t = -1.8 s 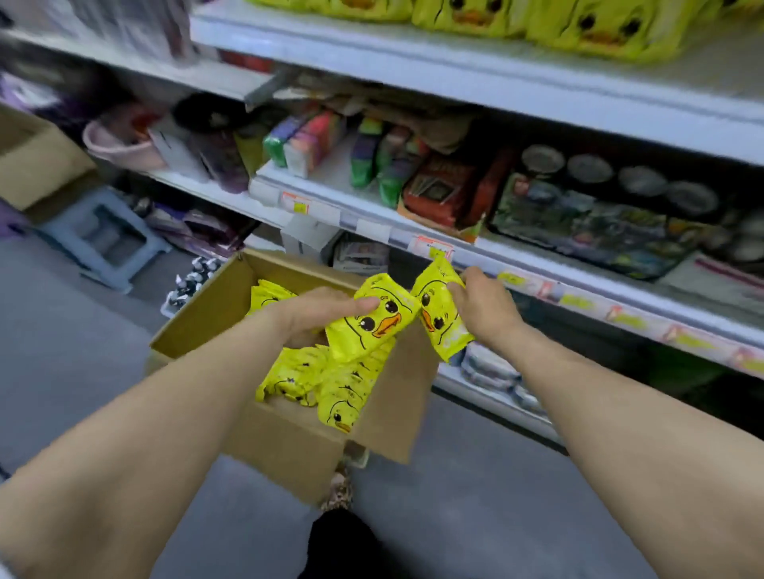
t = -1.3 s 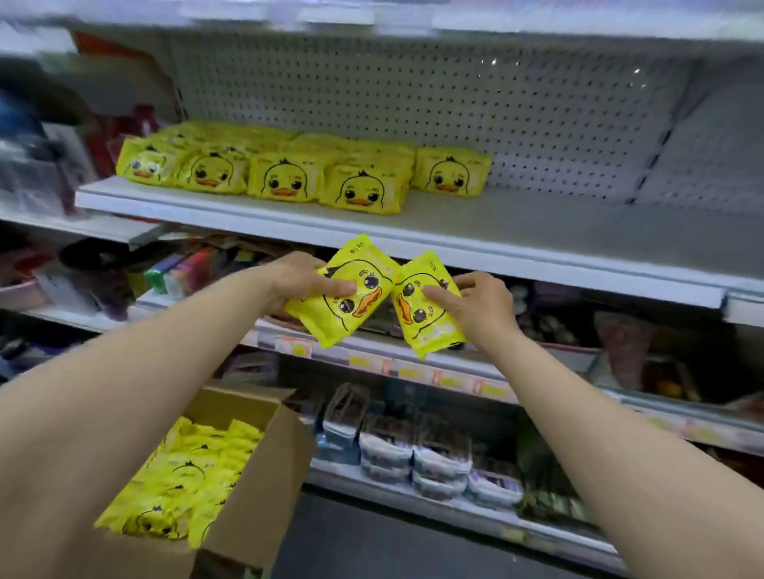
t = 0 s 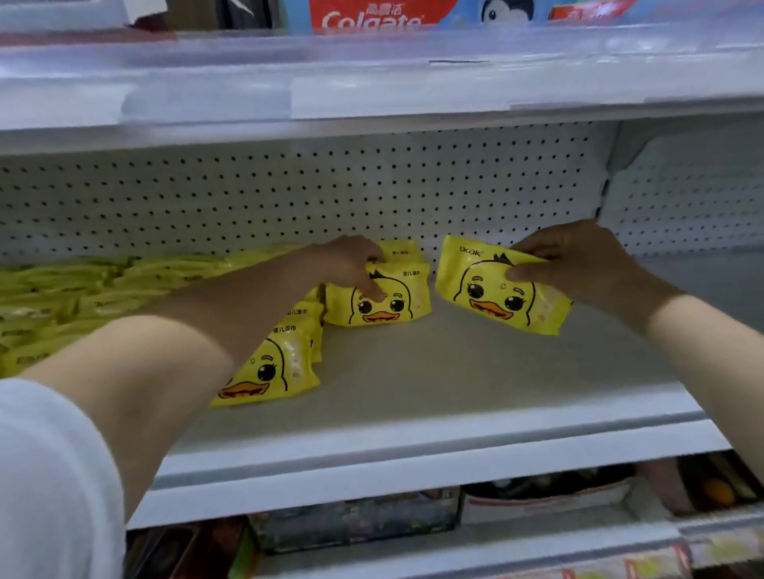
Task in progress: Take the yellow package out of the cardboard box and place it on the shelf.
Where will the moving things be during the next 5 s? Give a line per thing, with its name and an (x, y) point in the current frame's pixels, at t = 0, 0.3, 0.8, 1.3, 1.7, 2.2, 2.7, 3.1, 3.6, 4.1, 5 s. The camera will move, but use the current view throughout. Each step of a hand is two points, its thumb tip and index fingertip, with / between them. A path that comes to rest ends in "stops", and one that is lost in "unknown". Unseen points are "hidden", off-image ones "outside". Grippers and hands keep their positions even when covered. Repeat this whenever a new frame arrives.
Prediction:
yellow duck wipes pack: (377, 294) (377, 290) (360, 293) hidden hidden hidden hidden hidden hidden hidden hidden
yellow duck wipes pack: (501, 286) (487, 280) (450, 288) (380, 302) (379, 297) stops
left hand: (387, 297)/(382, 254) (382, 296)/(381, 253) (400, 271)/(400, 233) (366, 295)/(361, 273) (362, 283)/(354, 256) (346, 340)/(335, 290) outside outside outside outside outside
right hand: (508, 275)/(509, 256) (491, 272)/(492, 252) (444, 280)/(440, 254) (384, 289)/(396, 261) (409, 289)/(410, 256) (421, 338)/(413, 284) outside outside outside outside outside

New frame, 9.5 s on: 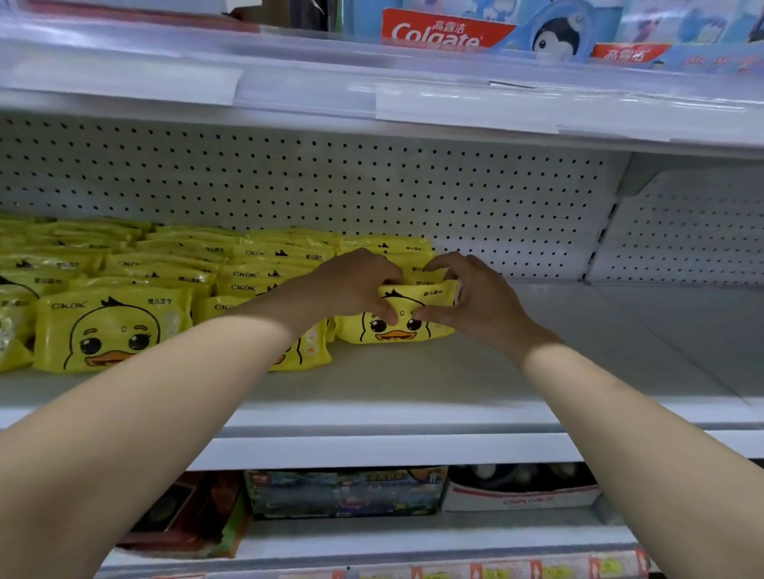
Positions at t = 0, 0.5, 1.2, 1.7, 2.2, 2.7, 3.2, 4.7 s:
yellow duck wipes pack: hidden hidden hidden outside outside outside outside (380, 454)
yellow duck wipes pack: hidden hidden hidden outside outside outside outside (575, 507)
left hand: (398, 321)/(397, 296) (394, 322)/(385, 262) outside/(132, 574) outside outside outside outside (380, 474)/(361, 434)
right hand: (413, 316)/(427, 270) (423, 316)/(445, 270) outside/(302, 495) outside outside outside outside (556, 505)/(548, 460)

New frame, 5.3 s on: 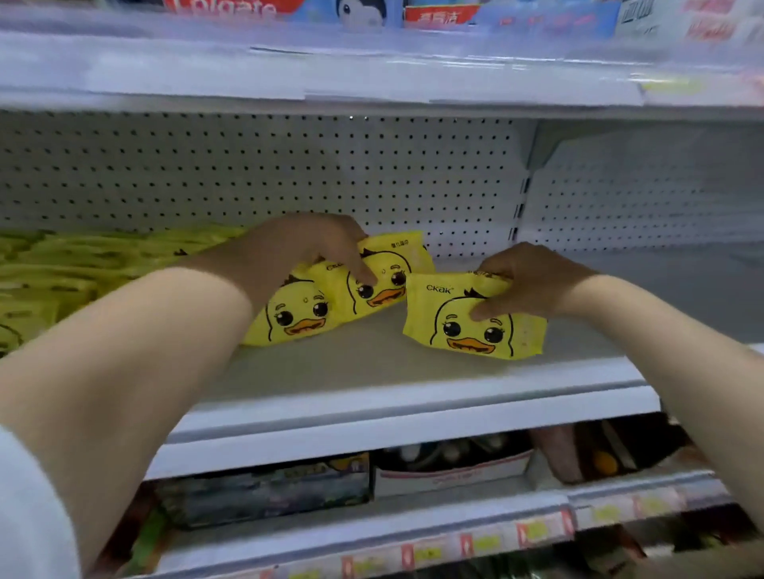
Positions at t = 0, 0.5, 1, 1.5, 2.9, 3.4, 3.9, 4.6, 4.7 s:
yellow duck wipes pack: (377, 276) (388, 243) (392, 248) (387, 249) (388, 235) stops
yellow duck wipes pack: (474, 315) (464, 290) (461, 288) (452, 286) (477, 305) (472, 301) (417, 266) (392, 258) (392, 257)
left hand: (380, 293)/(365, 273) (391, 251)/(377, 239) (389, 251)/(385, 233) (380, 254)/(383, 220) (456, 286)/(449, 276) (446, 279)/(440, 275) (399, 245)/(389, 241) (374, 238)/(365, 235) (374, 238)/(367, 231)
right hand: (471, 316)/(483, 303) (461, 292)/(466, 280) (458, 289)/(461, 277) (449, 288)/(451, 274) (515, 284)/(516, 275) (505, 276)/(510, 275) (452, 241)/(452, 241) (419, 240)/(418, 229) (419, 239)/(420, 224)

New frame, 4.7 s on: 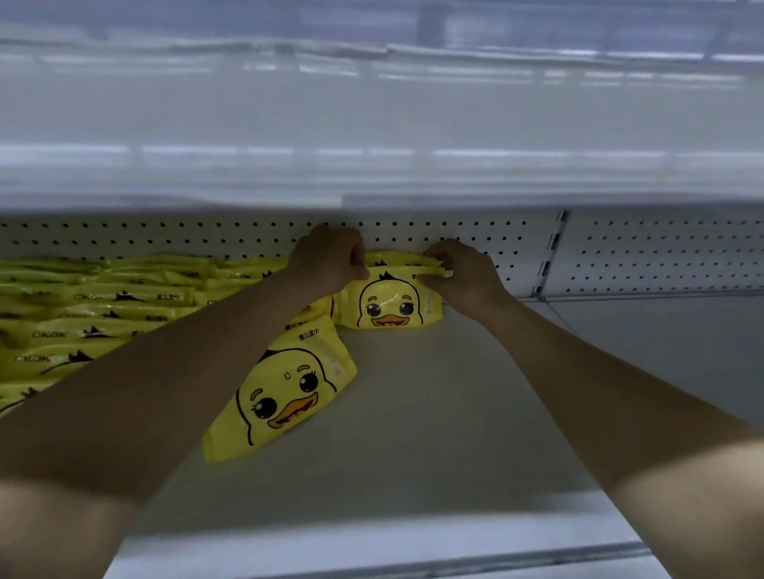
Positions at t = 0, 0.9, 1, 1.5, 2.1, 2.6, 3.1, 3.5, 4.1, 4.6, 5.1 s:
yellow duck wipes pack: (281, 392) (271, 400) (261, 402) (242, 401) (254, 388) stops
left hand: (368, 276)/(358, 267) (254, 414)/(230, 334) (235, 410)/(219, 327) (231, 396)/(217, 319) outside/(118, 478) unknown
right hand: (424, 278)/(426, 258) (294, 380)/(308, 291) (283, 383)/(306, 293) (265, 378)/(309, 297) (227, 534)/(254, 409) unknown

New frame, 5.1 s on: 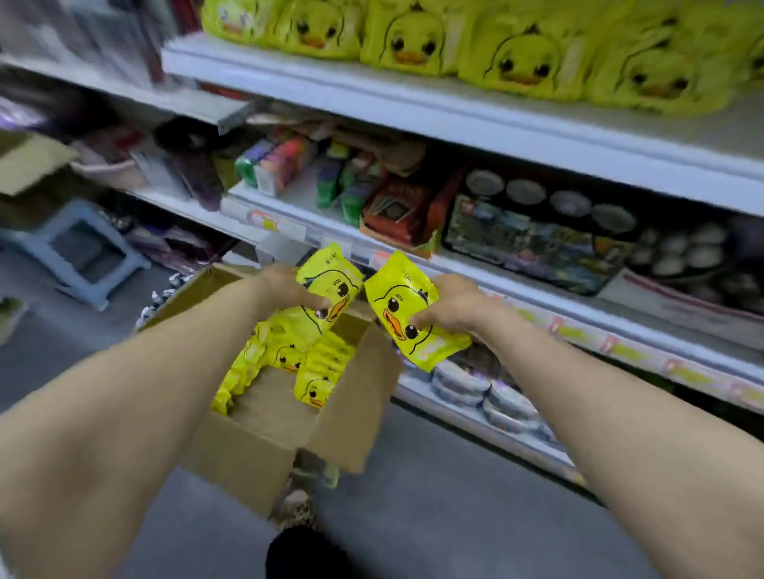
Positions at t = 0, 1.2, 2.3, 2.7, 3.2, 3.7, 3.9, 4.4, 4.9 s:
yellow duck wipes pack: (326, 290) outside outside hidden hidden hidden hidden hidden hidden
yellow duck wipes pack: (412, 313) outside outside outside outside outside outside hidden hidden
left hand: (332, 311)/(317, 296) outside outside outside outside (692, 154)/(673, 92) (551, 237)/(531, 176) (311, 302)/(293, 251) (229, 352)/(226, 328)
right hand: (406, 325)/(421, 308) outside outside outside outside (755, 157)/outside (631, 229)/(628, 164) (373, 298)/(353, 254) (290, 358)/(296, 336)

